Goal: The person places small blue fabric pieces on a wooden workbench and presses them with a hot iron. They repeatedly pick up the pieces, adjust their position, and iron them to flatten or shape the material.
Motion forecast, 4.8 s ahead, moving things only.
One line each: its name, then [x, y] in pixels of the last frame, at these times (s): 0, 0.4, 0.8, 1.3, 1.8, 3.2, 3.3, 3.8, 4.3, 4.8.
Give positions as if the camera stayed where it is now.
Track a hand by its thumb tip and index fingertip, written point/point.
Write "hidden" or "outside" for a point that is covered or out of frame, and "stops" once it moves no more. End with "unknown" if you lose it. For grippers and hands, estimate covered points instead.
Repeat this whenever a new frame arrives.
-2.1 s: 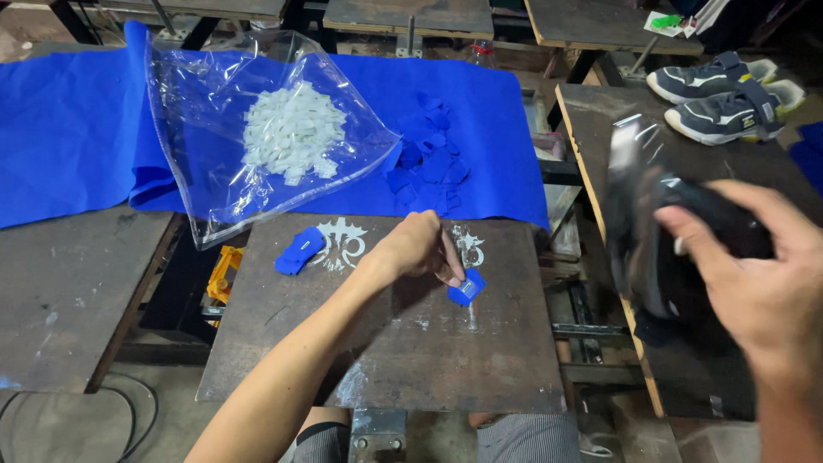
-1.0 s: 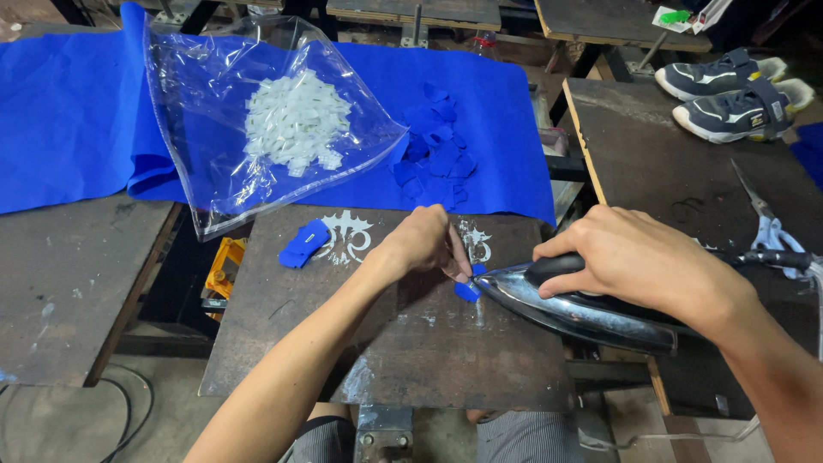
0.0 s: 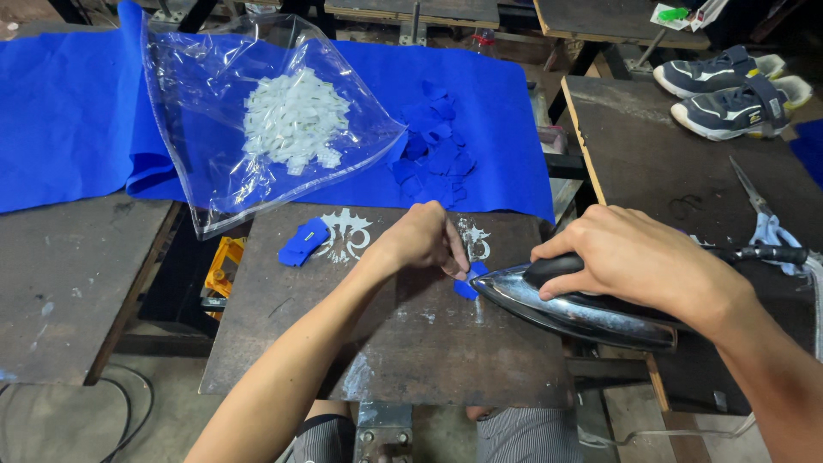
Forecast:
left hand: [462, 281]/[467, 267] [457, 293]/[478, 264] [457, 292]/[478, 263] [457, 293]/[478, 262] stops
right hand: [540, 297]/[538, 256] [538, 295]/[533, 255] [543, 297]/[539, 262] [543, 294]/[541, 257] [546, 294]/[544, 255] [544, 296]/[541, 255] [542, 299]/[538, 259] [542, 299]/[538, 274] [545, 294]/[540, 256] [552, 294]/[547, 256]

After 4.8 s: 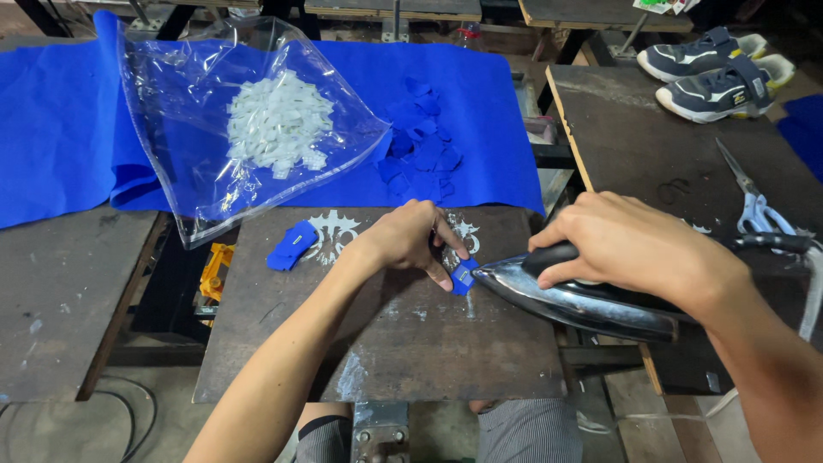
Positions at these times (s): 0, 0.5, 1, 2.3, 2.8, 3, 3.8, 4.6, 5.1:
black and chrome iron: [579, 295] [712, 165] [709, 175] [720, 187] stops
small blue fabric piece: [463, 277] [465, 275] [470, 275] [476, 281] [478, 270] [483, 252] [485, 235] [490, 235] [494, 237]
small translucent label film: [463, 275] [467, 272] [468, 277] [472, 281] [475, 270] [478, 252] [483, 235] [487, 233] [496, 233]
left hand: [447, 294]/[467, 256] [464, 287]/[454, 258] [449, 290]/[457, 263] [454, 295]/[459, 266] [457, 279]/[462, 254] [472, 266]/[471, 236] [483, 252]/[492, 194] [481, 245]/[488, 227] [485, 242]/[492, 234]
right hand: [540, 285]/[534, 247] [723, 125]/[756, 109] [743, 163]/[766, 172] [508, 256]/[488, 235] [479, 278]/[468, 250] [483, 264]/[475, 231] [498, 245]/[499, 205] [493, 251]/[493, 205] [492, 252]/[498, 200]

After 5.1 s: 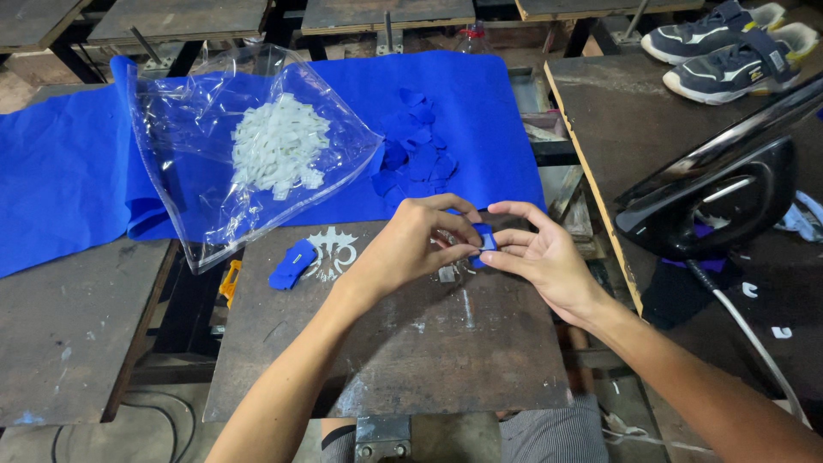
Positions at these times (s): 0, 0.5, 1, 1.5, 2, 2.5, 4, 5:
small blue fabric piece: [484, 246] [480, 253] [478, 242] [484, 241] [472, 249] [469, 248] [299, 259] [299, 259]
left hand: [472, 251]/[478, 243] [469, 239]/[473, 234] [441, 245]/[437, 242] [476, 285]/[474, 254] [460, 257]/[464, 240] [444, 245]/[455, 232] [511, 289]/[509, 258] [418, 213]/[400, 207]
right hand: [483, 261]/[488, 207] [479, 267]/[486, 209] [485, 258]/[500, 253] [488, 247]/[488, 231] [487, 245]/[496, 209] [480, 252]/[481, 231] [321, 235]/[314, 223] [426, 194]/[416, 177]

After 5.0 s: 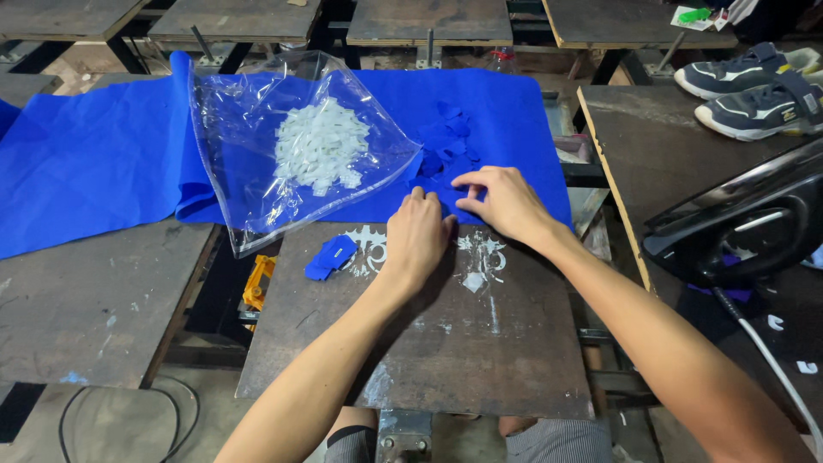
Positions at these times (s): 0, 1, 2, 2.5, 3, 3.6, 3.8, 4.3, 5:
small blue fabric piece: [460, 203] [487, 250] stops
left hand: [451, 220]/[433, 212] [470, 235]/[469, 235] [368, 169]/[362, 155] [369, 164]/[363, 147] [383, 170]/[359, 138] [372, 162]/[355, 132] [376, 163]/[356, 132] [382, 163]/[369, 146] [365, 170]/[375, 157]
right hand: [460, 202]/[452, 185] [498, 250]/[493, 230] stops

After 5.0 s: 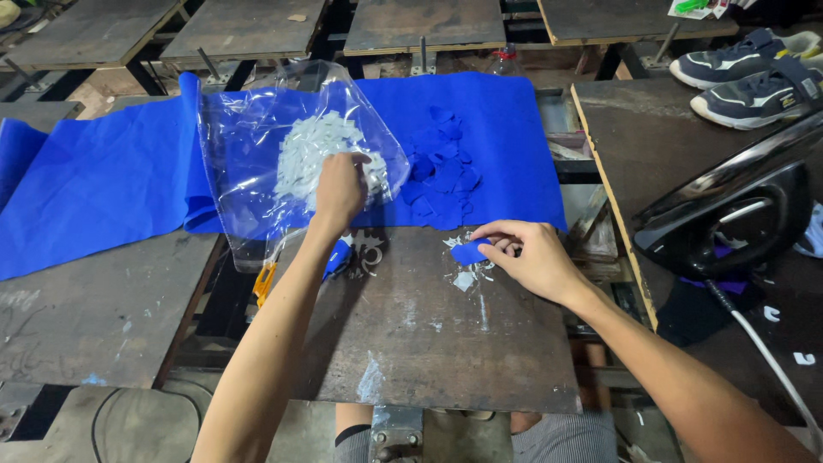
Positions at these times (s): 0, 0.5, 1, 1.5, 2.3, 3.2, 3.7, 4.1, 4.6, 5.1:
small blue fabric piece: [471, 252] [473, 250] [471, 263] [469, 285] [476, 289] [482, 298] [476, 297] [472, 297] [471, 293] [465, 293]
small translucent label film: [464, 280] [464, 280] [464, 280] [463, 279] [462, 276] [460, 276] [445, 272] hidden hidden hidden
small translucent label film: hidden hidden hidden [467, 277] [471, 298] stops
left hand: [360, 176]/[370, 164] [376, 184]/[378, 183] [377, 186]/[377, 191] [459, 278]/[468, 271] [453, 272]/[466, 264] [461, 294]/[455, 284] [439, 266]/[445, 261] [428, 270]/[426, 262] [465, 297]/[470, 282] [463, 310]/[459, 290]
right hand: [485, 250]/[477, 234] [484, 247]/[476, 230] [483, 256]/[475, 241] [482, 283]/[476, 272] [481, 268]/[475, 263] [486, 289]/[490, 285] [481, 287]/[483, 283] [477, 285]/[479, 282] [476, 277]/[476, 272] [474, 302]/[471, 296]

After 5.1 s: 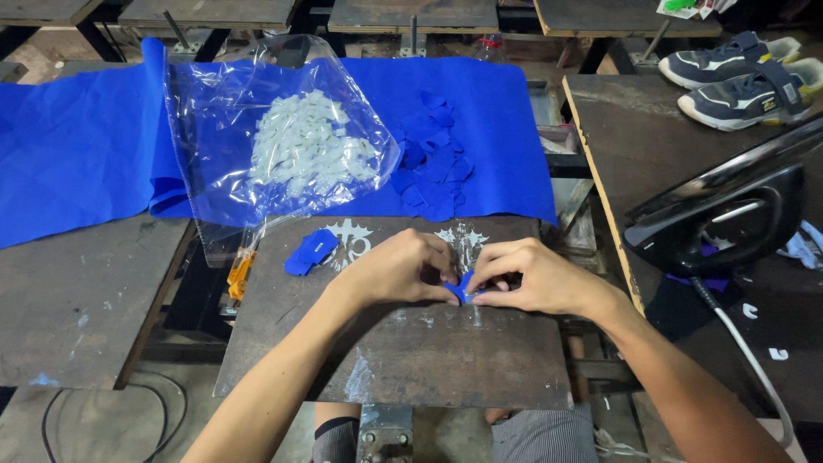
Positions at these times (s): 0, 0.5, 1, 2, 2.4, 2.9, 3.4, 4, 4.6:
right hand: [472, 298]/[468, 292] [473, 297]/[463, 290] [479, 281]/[466, 282] [470, 282]/[461, 274] [474, 286]/[465, 276] [470, 285]/[464, 281] stops

